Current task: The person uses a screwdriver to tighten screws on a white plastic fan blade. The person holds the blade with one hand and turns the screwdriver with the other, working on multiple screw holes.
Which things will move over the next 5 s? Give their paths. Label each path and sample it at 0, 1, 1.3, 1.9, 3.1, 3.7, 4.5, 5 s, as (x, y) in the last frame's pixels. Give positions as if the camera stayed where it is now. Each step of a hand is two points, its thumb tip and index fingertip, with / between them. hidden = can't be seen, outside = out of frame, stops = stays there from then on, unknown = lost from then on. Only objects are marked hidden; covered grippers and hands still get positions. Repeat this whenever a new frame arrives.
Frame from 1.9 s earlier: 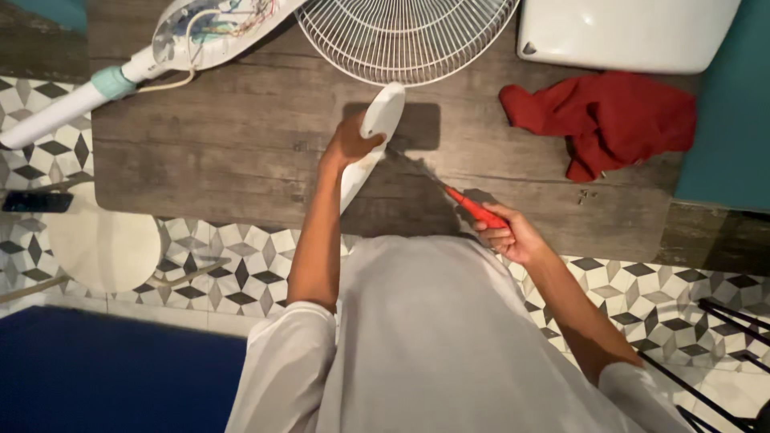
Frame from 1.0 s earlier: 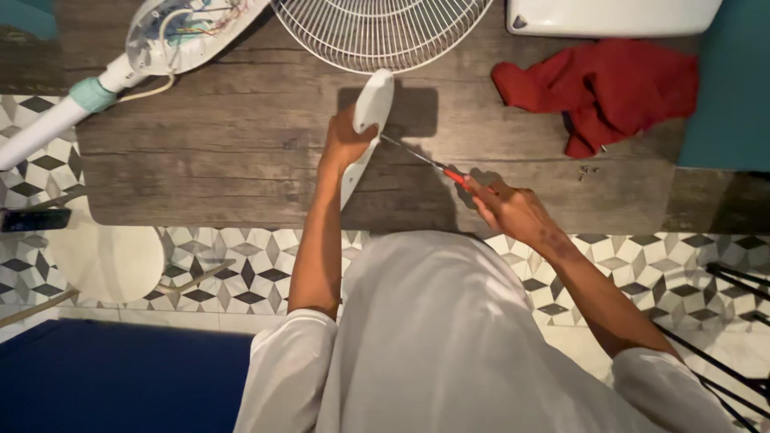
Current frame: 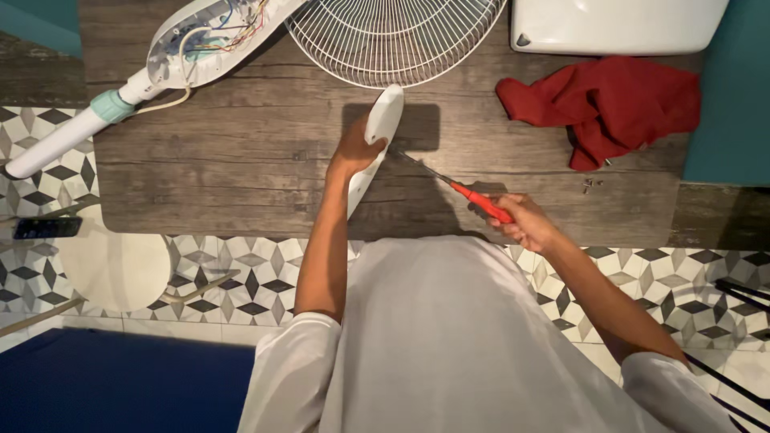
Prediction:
white oval plastic fan cover: (375, 147) (377, 149) (379, 147) (378, 148) (375, 142) (374, 141) (362, 149) (360, 152)
left hand: (383, 142)/(380, 110) (388, 140)/(383, 105) (390, 140)/(383, 105) (388, 140)/(386, 107) (386, 139)/(384, 108) (385, 137)/(382, 102) (376, 136)/(375, 104) (372, 137)/(366, 104)
right hand: (495, 205)/(479, 199) (495, 206)/(485, 205) (487, 216)/(484, 200) (478, 225)/(476, 199) (477, 225)/(473, 197) (472, 224)/(465, 195) (463, 210)/(470, 168) (463, 202)/(485, 207)

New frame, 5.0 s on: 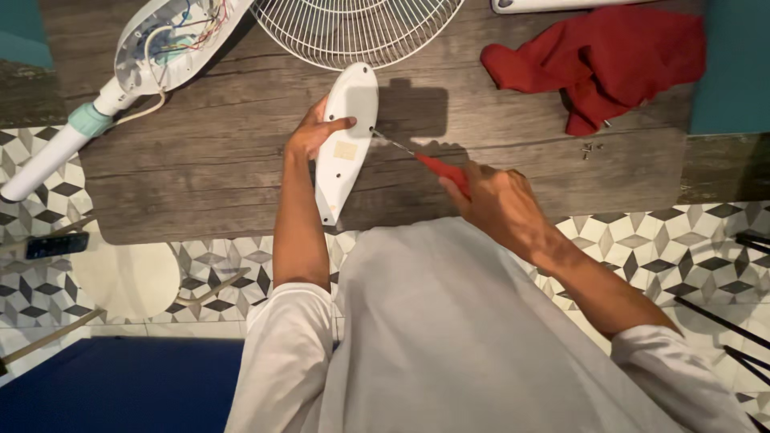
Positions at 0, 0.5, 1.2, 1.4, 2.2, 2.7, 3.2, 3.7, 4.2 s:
white oval plastic fan cover: (345, 142) (343, 146) (347, 142) (350, 139) (357, 133) (361, 129) (362, 122) (359, 125) (365, 120)
red-handled screwdriver: (432, 164) (422, 169) (447, 166) (449, 163) (445, 171) (445, 171) (448, 169) (449, 167) (452, 164)
left hand: (354, 125)/(346, 90) (352, 128)/(345, 96) (359, 129)/(352, 95) (363, 127)/(354, 90) (367, 125)/(356, 95) (368, 124)/(359, 92) (377, 122)/(355, 93) (367, 123)/(351, 88) (370, 124)/(363, 87)
right hand: (448, 184)/(472, 186) (432, 196)/(455, 189) (481, 174)/(478, 197) (489, 196)/(475, 170) (474, 199)/(476, 179) (474, 195)/(476, 178) (475, 180)/(464, 187) (485, 170)/(471, 176) (491, 174)/(480, 171)

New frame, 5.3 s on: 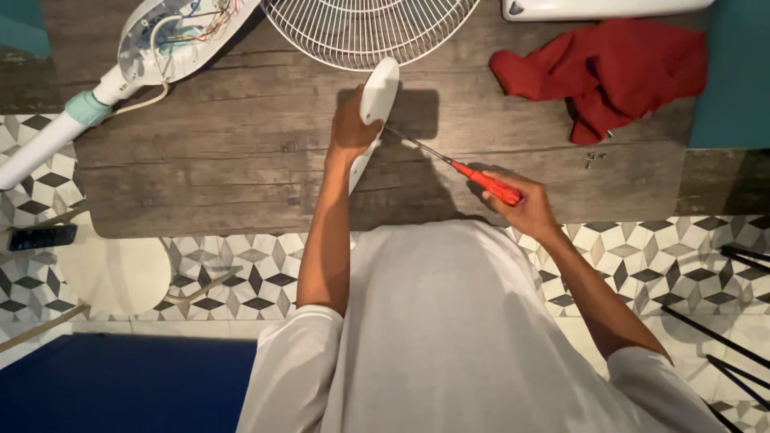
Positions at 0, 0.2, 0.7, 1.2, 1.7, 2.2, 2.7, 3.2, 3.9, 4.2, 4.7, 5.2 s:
right hand: (488, 195)/(491, 174) (496, 183)/(480, 185) (504, 177)/(482, 183) (482, 195)/(483, 169) (476, 204)/(472, 174) (471, 211)/(455, 177) (470, 188)/(444, 168) (463, 190)/(444, 165) (466, 175)/(441, 170) (462, 191)/(446, 173) (494, 180)/(461, 181) (471, 192)/(469, 171)

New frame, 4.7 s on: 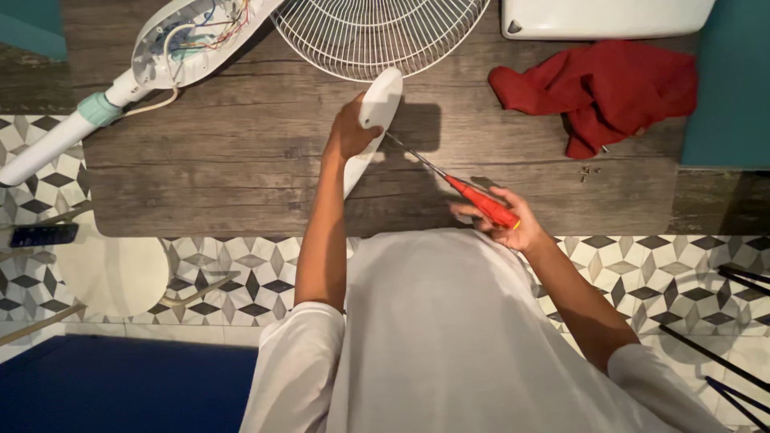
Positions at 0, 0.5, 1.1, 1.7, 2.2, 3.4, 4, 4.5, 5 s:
right hand: (495, 189)/(463, 190) (473, 201)/(471, 180) (477, 203)/(467, 181) (473, 210)/(469, 188) (488, 196)/(472, 192) (485, 208)/(472, 199) (492, 203)/(480, 196) (481, 212)/(482, 193) (480, 211)/(480, 190)

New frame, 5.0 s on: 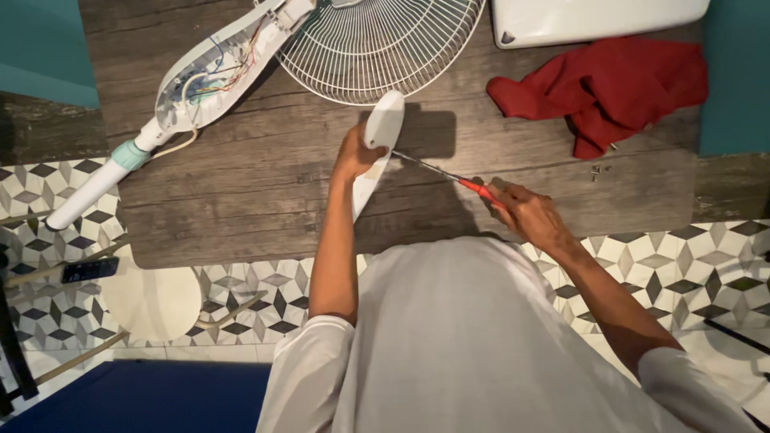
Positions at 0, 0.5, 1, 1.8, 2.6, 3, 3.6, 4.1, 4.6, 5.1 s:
red-handled screwdriver: (467, 184) (460, 194) (459, 197) (460, 195) (460, 186) (459, 190) (460, 189) (459, 189) (464, 188) (458, 194)
left hand: (388, 152)/(382, 123) (386, 153)/(381, 122) (386, 153)/(378, 119) (387, 151)/(378, 117) stops
right hand: (490, 217)/(488, 196) (485, 222)/(477, 201) (481, 205)/(464, 197) (483, 213)/(471, 194) (481, 213)/(476, 192) (490, 203)/(470, 211) (503, 202)/(479, 204) (491, 212)/(489, 185) (492, 213)/(491, 195) (488, 210)/(466, 211)

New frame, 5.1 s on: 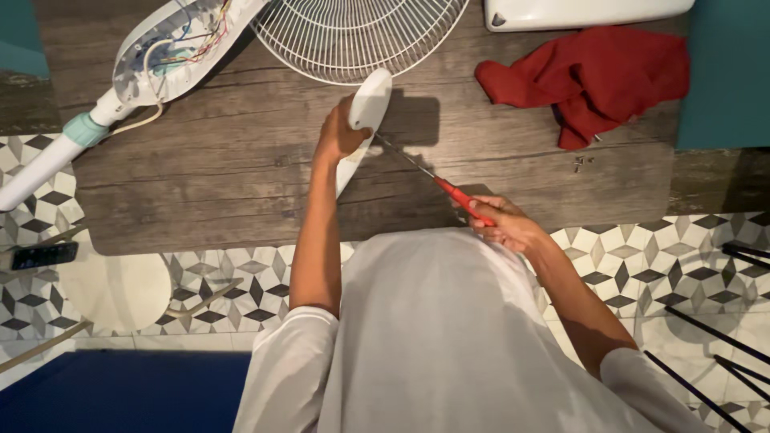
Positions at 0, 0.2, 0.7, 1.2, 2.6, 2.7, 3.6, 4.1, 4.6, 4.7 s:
red-handled screwdriver: (444, 185) (446, 177) (442, 186) (440, 185) (442, 187) (442, 186) (449, 168) (457, 166) (463, 163) (464, 168)
left hand: (370, 133)/(362, 96) (369, 135)/(361, 95) (367, 136)/(365, 96) (368, 136)/(367, 96) (369, 136)/(370, 97) (370, 136)/(368, 94) (371, 137)/(372, 94) (372, 135)/(375, 96) (371, 137)/(380, 103) (374, 133)/(377, 95)
right hand: (473, 202)/(452, 203) (467, 215)/(463, 190) (465, 218)/(453, 183) (470, 210)/(458, 184) (468, 195)/(456, 191) (460, 200)/(451, 191) (465, 183)/(463, 167) (474, 183)/(469, 165) (481, 176)/(479, 165) (481, 187)/(478, 165)

